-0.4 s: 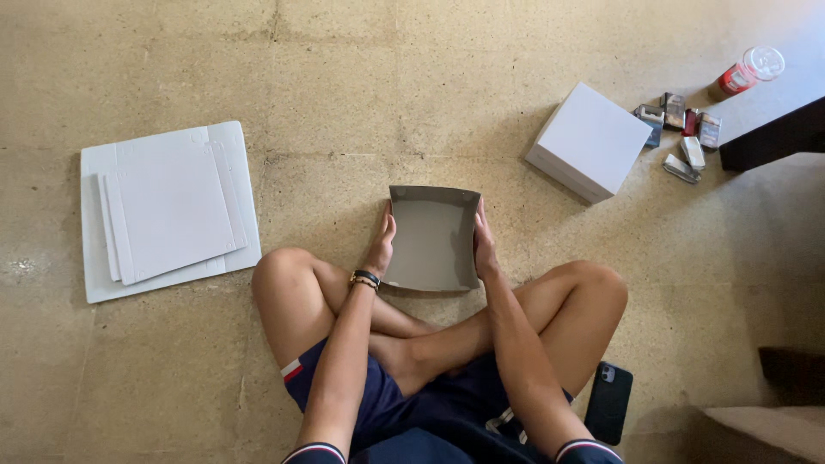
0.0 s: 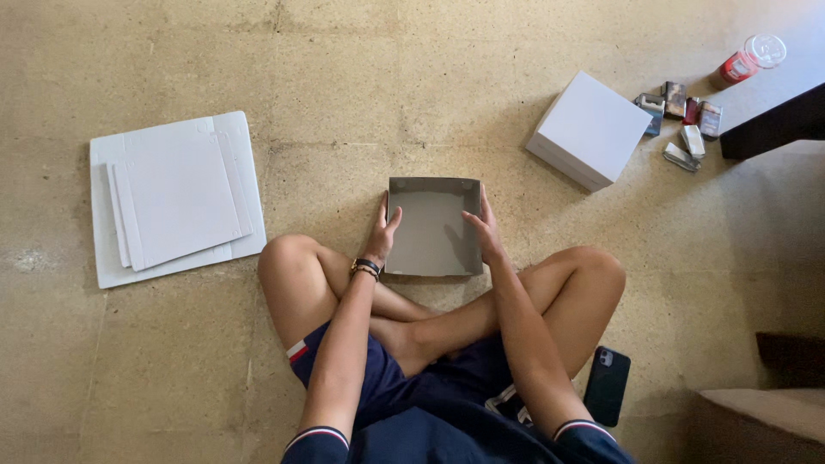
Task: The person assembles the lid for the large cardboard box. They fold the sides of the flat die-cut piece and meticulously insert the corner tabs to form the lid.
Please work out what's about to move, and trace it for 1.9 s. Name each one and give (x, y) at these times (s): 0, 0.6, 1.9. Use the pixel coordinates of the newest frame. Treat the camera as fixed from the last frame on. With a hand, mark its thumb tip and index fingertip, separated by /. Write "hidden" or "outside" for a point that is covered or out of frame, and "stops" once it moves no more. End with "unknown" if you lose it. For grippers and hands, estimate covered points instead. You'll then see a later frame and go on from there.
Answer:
open cardboard box lid with gray interior: (434, 227) (432, 224) (474, 168)
left hand: (400, 207)/(386, 192) (388, 237)/(379, 230) (462, 219)/(432, 193)
right hand: (466, 210)/(486, 184) (479, 255)/(480, 248) (515, 204)/(515, 188)

